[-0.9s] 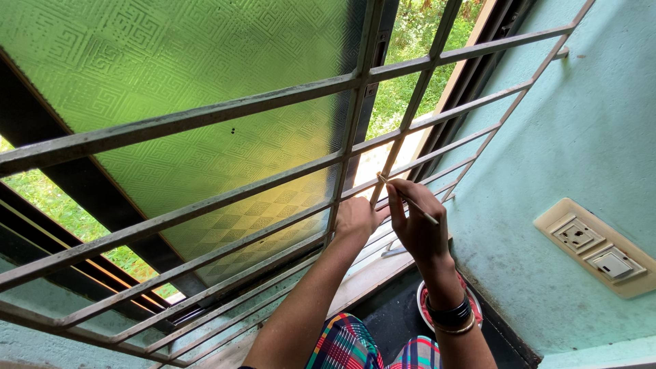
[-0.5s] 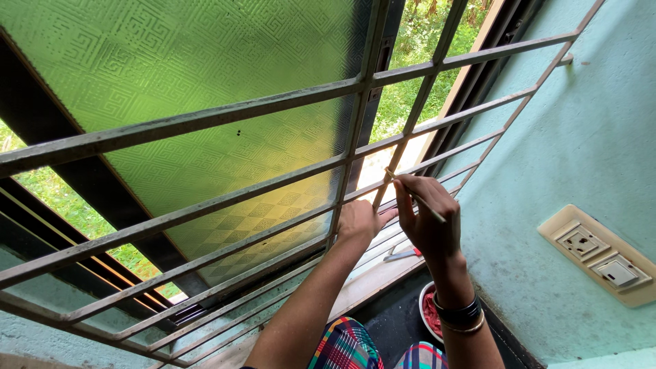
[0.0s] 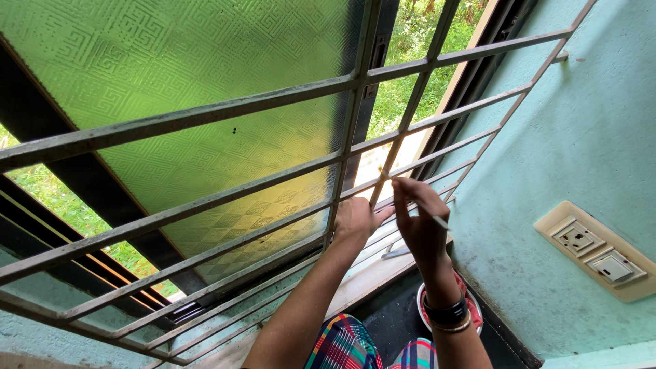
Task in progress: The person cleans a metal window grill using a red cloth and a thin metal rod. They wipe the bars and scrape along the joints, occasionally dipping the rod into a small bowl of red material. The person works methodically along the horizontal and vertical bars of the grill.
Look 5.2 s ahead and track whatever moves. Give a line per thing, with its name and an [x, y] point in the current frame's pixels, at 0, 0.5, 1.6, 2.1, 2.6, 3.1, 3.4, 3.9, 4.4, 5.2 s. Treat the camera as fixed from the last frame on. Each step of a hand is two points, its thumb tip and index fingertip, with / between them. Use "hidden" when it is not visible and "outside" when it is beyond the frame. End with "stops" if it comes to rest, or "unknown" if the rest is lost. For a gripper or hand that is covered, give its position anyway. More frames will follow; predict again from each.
thin dark-handled paintbrush: [415, 201] [422, 205] [460, 155] [441, 159] [454, 156] [461, 153] [440, 156] [446, 140] [431, 147] [406, 167]
left hand: [394, 213]/[365, 223] [399, 230]/[370, 192] [396, 160]/[386, 164] [397, 159]/[385, 173] [400, 156]/[386, 168] [400, 157]/[389, 170] [404, 164]/[392, 174] [405, 142]/[400, 147] [405, 137]/[379, 129] [401, 134]/[384, 145]
right hand: [396, 186]/[397, 178] [401, 181]/[402, 168] [412, 140]/[407, 142] [410, 146]/[408, 148] [421, 137]/[420, 137] [427, 138]/[427, 136] [414, 140]/[418, 133] [418, 123]/[422, 119] [418, 121]/[424, 110] [391, 138]/[393, 124]

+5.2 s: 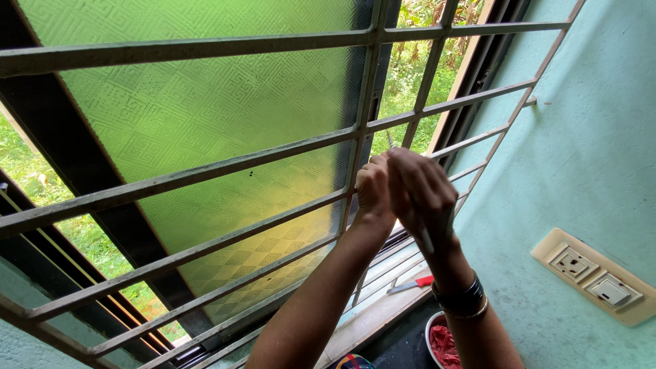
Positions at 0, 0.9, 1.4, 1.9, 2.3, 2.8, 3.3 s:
thin dark-handled paintbrush: [408, 191] [456, 152] [483, 133] [493, 121] [474, 135] [446, 188] [445, 191]
left hand: [398, 165]/[384, 175] [421, 167]/[384, 175] [423, 166]/[386, 175] [423, 166]/[387, 177] [424, 166]/[387, 175] [415, 166]/[387, 165] [418, 147]/[389, 149]
right hand: [392, 166]/[394, 154] [428, 137]/[424, 131] [444, 115]/[438, 116] [453, 98]/[452, 97] [438, 113]/[441, 110] [420, 171]/[422, 166] [426, 191]/[448, 170]

